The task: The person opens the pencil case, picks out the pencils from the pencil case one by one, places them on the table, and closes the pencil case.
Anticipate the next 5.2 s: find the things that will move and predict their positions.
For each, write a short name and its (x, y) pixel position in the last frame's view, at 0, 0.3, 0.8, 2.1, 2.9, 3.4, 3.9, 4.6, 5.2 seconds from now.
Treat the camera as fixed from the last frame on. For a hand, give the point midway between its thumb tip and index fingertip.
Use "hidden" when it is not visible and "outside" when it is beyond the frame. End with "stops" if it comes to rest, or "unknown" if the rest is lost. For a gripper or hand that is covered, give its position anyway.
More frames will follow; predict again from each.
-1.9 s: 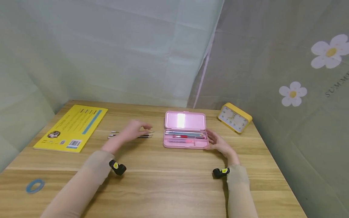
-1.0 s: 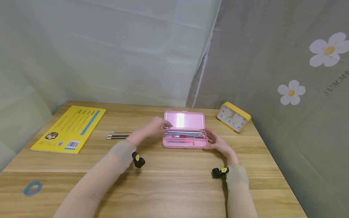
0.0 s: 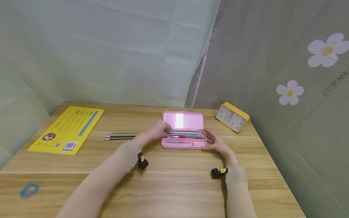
teal pencil: (183, 134) (183, 134) (183, 133) (183, 133) (183, 132) (180, 130) (160, 128) (135, 133) (127, 140)
left hand: (165, 134) (165, 134) (166, 134) (166, 133) (165, 131) (158, 129) (142, 126) (116, 133) (108, 139)

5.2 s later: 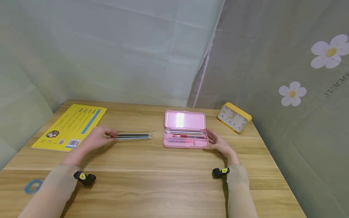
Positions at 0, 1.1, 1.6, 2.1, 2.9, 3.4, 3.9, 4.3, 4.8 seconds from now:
left hand: (110, 137) (108, 139) (108, 139) (109, 139) (140, 129) (156, 126) (165, 129) (167, 131) (168, 132)

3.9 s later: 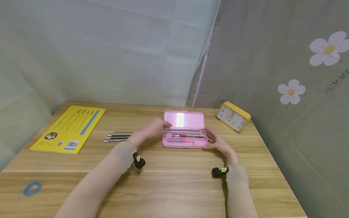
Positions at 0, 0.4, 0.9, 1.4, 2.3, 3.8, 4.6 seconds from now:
purple pencil: (184, 131) (184, 131) (184, 132) (184, 132) (184, 132) (161, 128) (134, 136)
left hand: (163, 129) (166, 131) (166, 132) (167, 132) (167, 132) (143, 126) (113, 134)

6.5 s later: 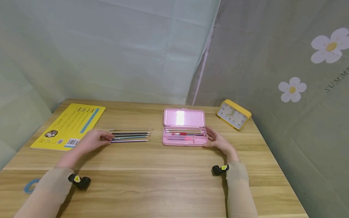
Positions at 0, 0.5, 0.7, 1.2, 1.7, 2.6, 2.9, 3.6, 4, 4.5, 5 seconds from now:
left hand: (106, 140) (106, 140) (107, 140) (121, 136) (146, 126) (165, 129) stops

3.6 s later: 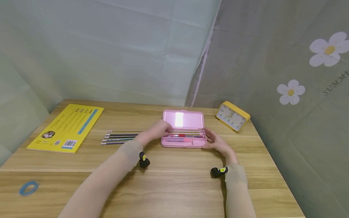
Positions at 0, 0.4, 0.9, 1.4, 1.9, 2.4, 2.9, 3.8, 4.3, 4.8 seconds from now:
pale tan pencil: (183, 133) (183, 132) (183, 132) (183, 131) (181, 129) (167, 127) (144, 133) (124, 144) stops
left hand: (166, 133) (166, 133) (166, 132) (166, 131) (161, 129) (148, 126) (128, 131) (101, 143) stops

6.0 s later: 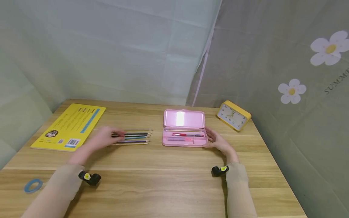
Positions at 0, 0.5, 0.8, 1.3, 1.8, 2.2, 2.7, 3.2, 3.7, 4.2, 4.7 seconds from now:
left hand: (119, 137) (142, 125) (153, 122) (162, 122) (167, 126) (167, 130) stops

